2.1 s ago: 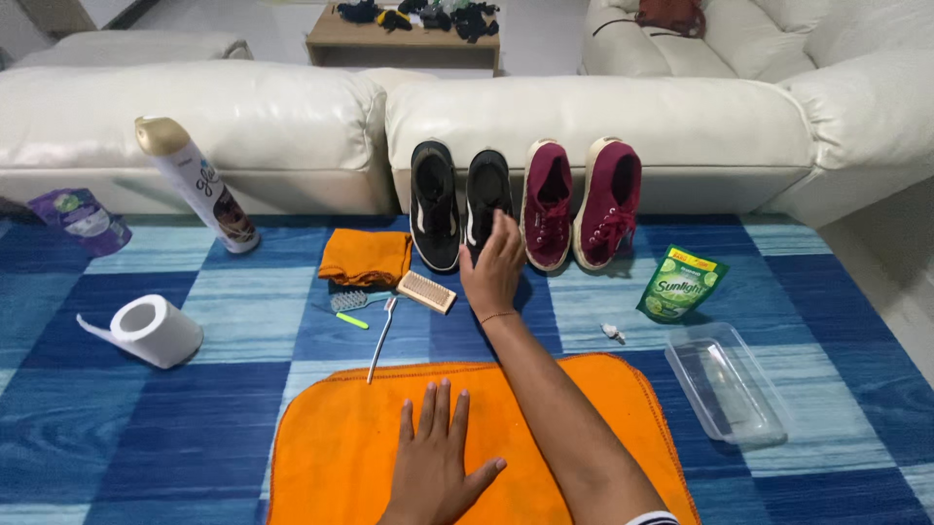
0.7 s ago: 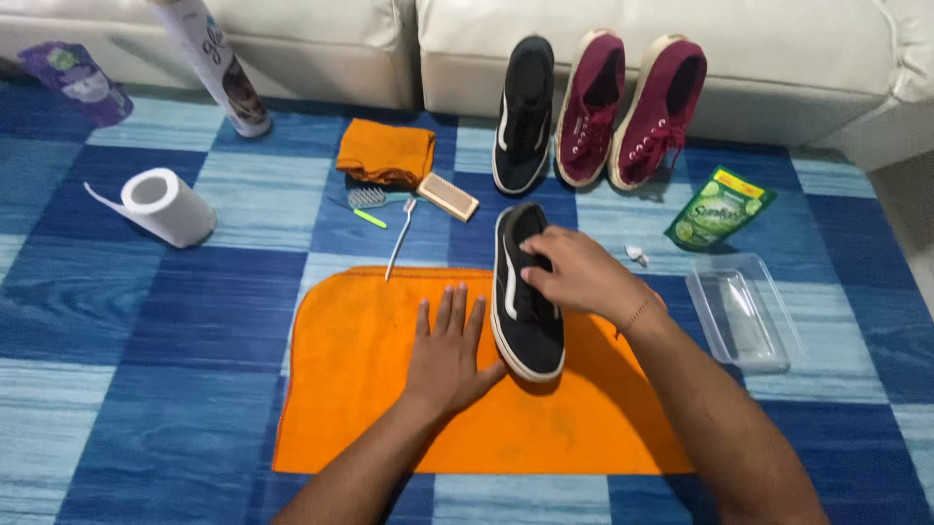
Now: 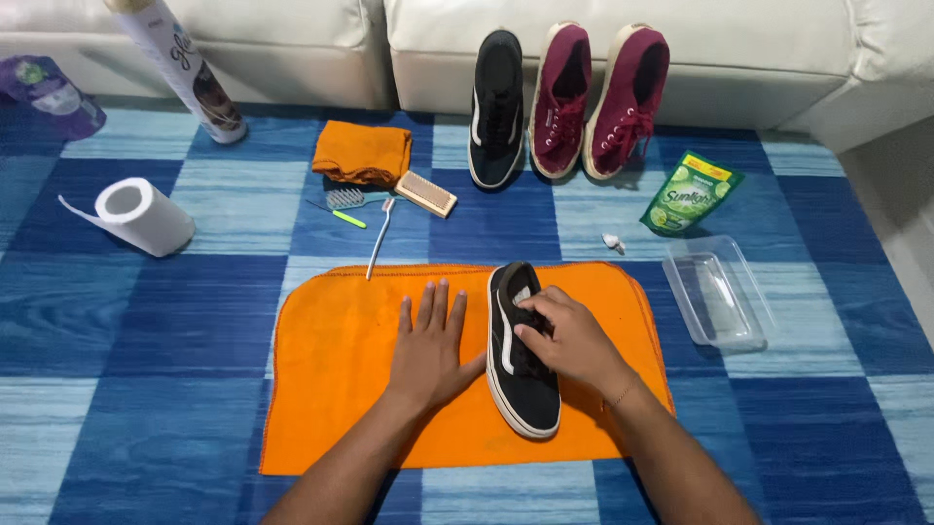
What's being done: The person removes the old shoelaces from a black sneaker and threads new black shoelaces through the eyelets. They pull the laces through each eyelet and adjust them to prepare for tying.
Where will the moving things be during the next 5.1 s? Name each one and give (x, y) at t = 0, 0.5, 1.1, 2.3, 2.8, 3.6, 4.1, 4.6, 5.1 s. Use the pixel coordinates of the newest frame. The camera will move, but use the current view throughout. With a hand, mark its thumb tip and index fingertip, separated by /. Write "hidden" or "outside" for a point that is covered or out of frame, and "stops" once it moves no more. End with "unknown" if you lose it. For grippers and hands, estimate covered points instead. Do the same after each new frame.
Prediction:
black sneaker with white stripe: (521, 353) (521, 352) (517, 353) (514, 337) (514, 344) (515, 340) (517, 345) (507, 319) (502, 330)
black shoelace: (531, 357) (530, 357) (518, 353) (515, 336) (517, 339) (518, 337) (519, 342) (520, 332) (519, 347)
left hand: (494, 348)/(463, 294) (490, 353)/(462, 294) (479, 348)/(461, 295) (474, 331)/(459, 296) (483, 335)/(479, 307) (480, 334)/(474, 311) (484, 338)/(478, 315) (506, 363)/(470, 294) (482, 354)/(471, 301)
right hand: (521, 326)/(521, 308) (515, 324)/(517, 303) (502, 331)/(507, 310) (529, 308)/(526, 290) (526, 313)/(520, 293) (527, 316)/(521, 294) (523, 320)/(518, 299) (514, 320)/(527, 305) (515, 324)/(527, 313)

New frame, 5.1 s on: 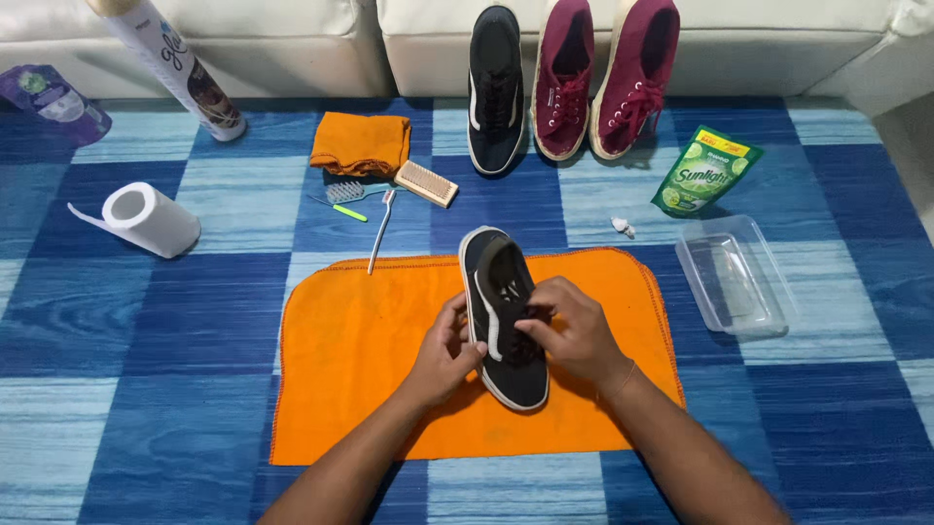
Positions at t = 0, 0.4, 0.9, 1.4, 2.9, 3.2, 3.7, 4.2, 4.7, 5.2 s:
black sneaker with white stripe: (505, 321) (500, 315) (459, 292) (486, 280) (459, 308) (472, 307) (484, 291) (501, 290) (522, 323) (515, 324)
black shoelace: (522, 338) (533, 307) (470, 269) (481, 249) (463, 281) (482, 280) (487, 285) (511, 298) (528, 317) (516, 318)
left hand: (485, 346)/(475, 291) (487, 362)/(460, 287) (433, 306)/(440, 284) (423, 316)/(443, 289) (490, 334)/(465, 292) (469, 319)/(459, 299) (464, 317)/(445, 268) (442, 311)/(445, 284) (500, 354)/(484, 300) (479, 324)/(475, 316)
right hand: (516, 316)/(529, 305) (546, 298)/(537, 288) (517, 352)/(512, 295) (561, 288)/(564, 241) (502, 341)/(520, 291) (528, 305)/(537, 303) (547, 292)/(556, 288) (564, 271)/(563, 263) (545, 294)/(536, 277) (529, 302)/(516, 277)

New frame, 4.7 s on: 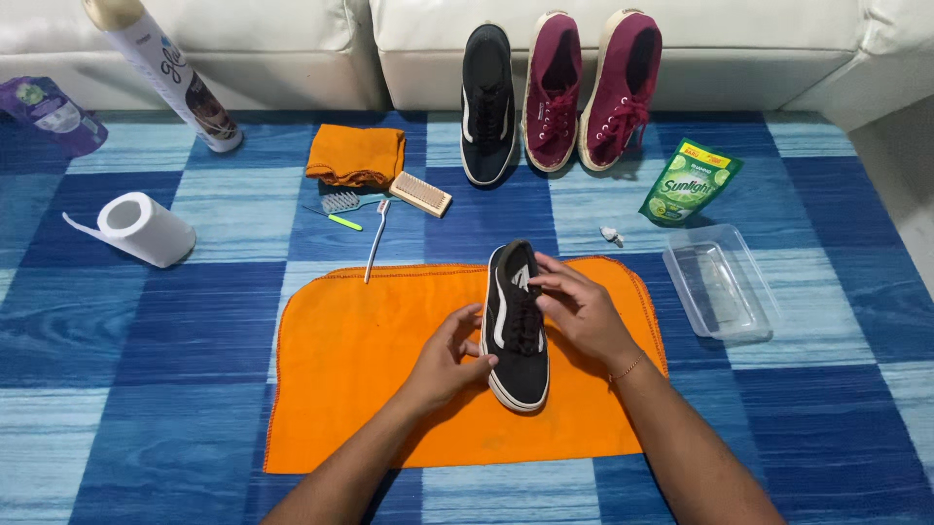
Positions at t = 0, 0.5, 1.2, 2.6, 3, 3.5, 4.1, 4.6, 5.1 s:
left hand: (494, 359)/(478, 307) (474, 330)/(470, 322) (511, 312)/(502, 292) (511, 313)/(514, 293) (511, 314)/(507, 295) (512, 315)/(505, 290) (509, 305)/(504, 295) (498, 277)/(497, 274) (520, 322)/(514, 294)
right hand: (538, 299)/(529, 283) (523, 308)/(510, 283) (524, 308)/(521, 308) (524, 294)/(521, 302) (546, 280)/(537, 282) (614, 248)/(606, 248) (634, 236)/(629, 237) (633, 237)/(628, 237) (542, 283)/(534, 279)

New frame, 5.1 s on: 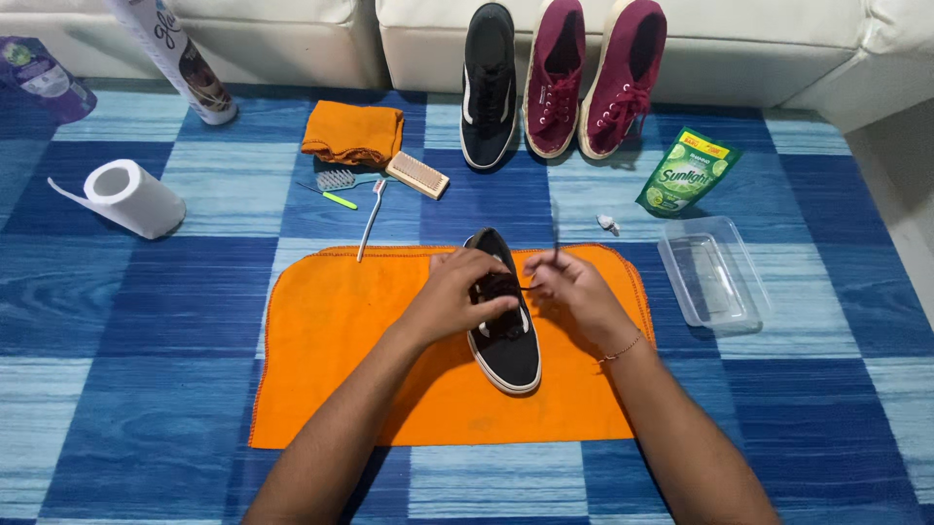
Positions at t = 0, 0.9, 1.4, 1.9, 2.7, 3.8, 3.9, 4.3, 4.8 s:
black sneaker with white stripe: (504, 314) (497, 315) (471, 322) stops
black shoelace: (511, 295) (501, 299) (481, 304) stops
left hand: (512, 305)/(508, 276) (496, 292)/(497, 279) (480, 273)/(486, 270) (442, 238)/(440, 245) (400, 203)/(421, 209) (467, 295)/(465, 284) (472, 297)/(472, 283) (478, 293)/(469, 292) (473, 303)/(472, 300)
right hand: (536, 267)/(527, 263) (532, 275)/(532, 276) (517, 286)/(516, 284) (502, 292)/(497, 275) (485, 290)/(485, 286) (485, 291)/(489, 287) (482, 293)/(487, 286) (483, 292)/(486, 287) (491, 286)/(492, 289)

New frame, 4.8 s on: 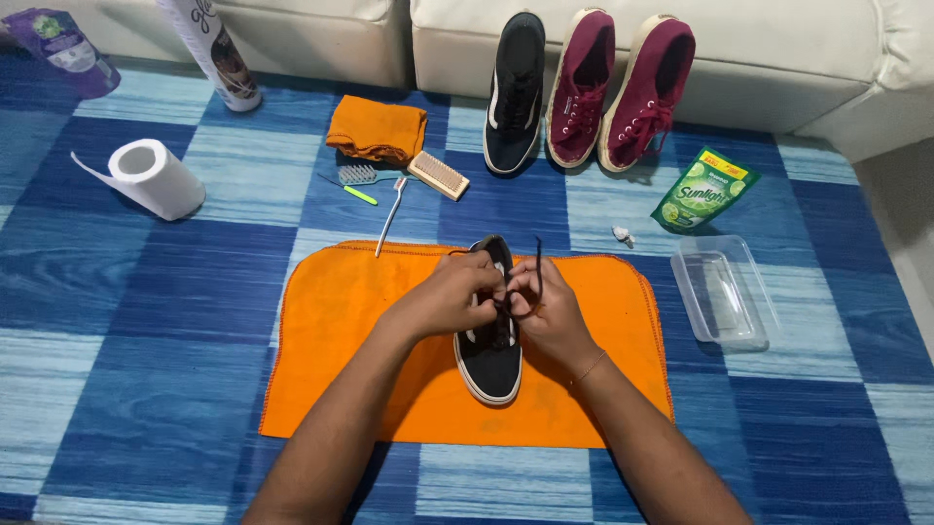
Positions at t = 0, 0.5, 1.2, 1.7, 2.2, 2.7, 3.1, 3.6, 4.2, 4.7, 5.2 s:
left hand: (493, 306)/(492, 304) (491, 297)/(485, 291) (461, 250)/(458, 254) (469, 267)/(459, 266) (466, 253)/(455, 205) (493, 270)/(472, 285) (485, 283)/(490, 277) (478, 288)/(483, 284) (474, 302)/(484, 284) stops
right hand: (511, 291)/(511, 294) (515, 287)/(522, 297) (567, 253)/(570, 254) (548, 262)/(548, 248) (550, 258)/(550, 253) (514, 283)/(529, 308) (510, 296)/(506, 272) (511, 294)/(505, 278) (507, 301)/(502, 278) (506, 297)/(496, 285) (518, 286)/(509, 288)

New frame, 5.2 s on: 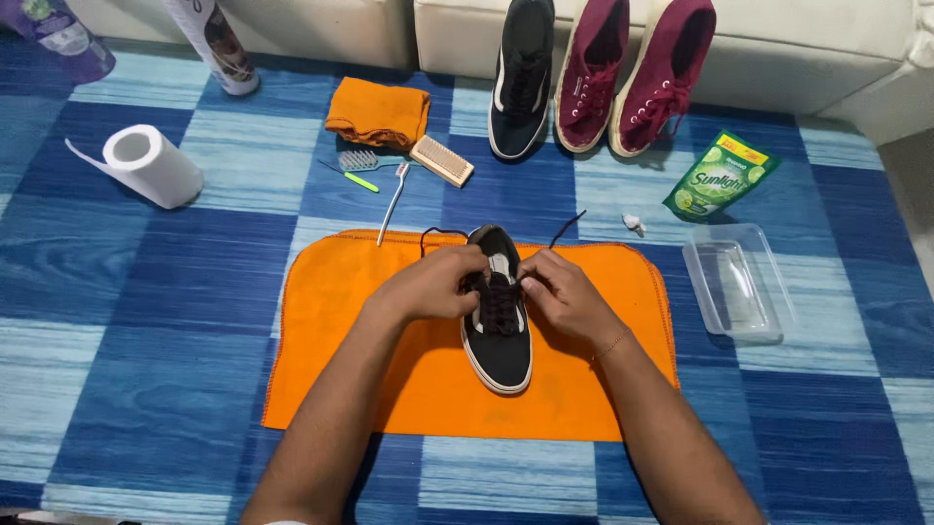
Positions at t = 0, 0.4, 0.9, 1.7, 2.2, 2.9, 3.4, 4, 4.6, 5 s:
left hand: (477, 297)/(492, 280) (477, 294)/(484, 281) (480, 294)/(495, 255) (501, 318)/(472, 310) stops
right hand: (524, 277)/(515, 279) (532, 273)/(521, 281) (525, 280)/(516, 268) (511, 284)/(508, 281) (516, 283)/(515, 275) (502, 291)/(513, 290) (510, 278)/(513, 291) (518, 275)/(512, 285) (539, 268)/(527, 249) (504, 275)/(508, 274)

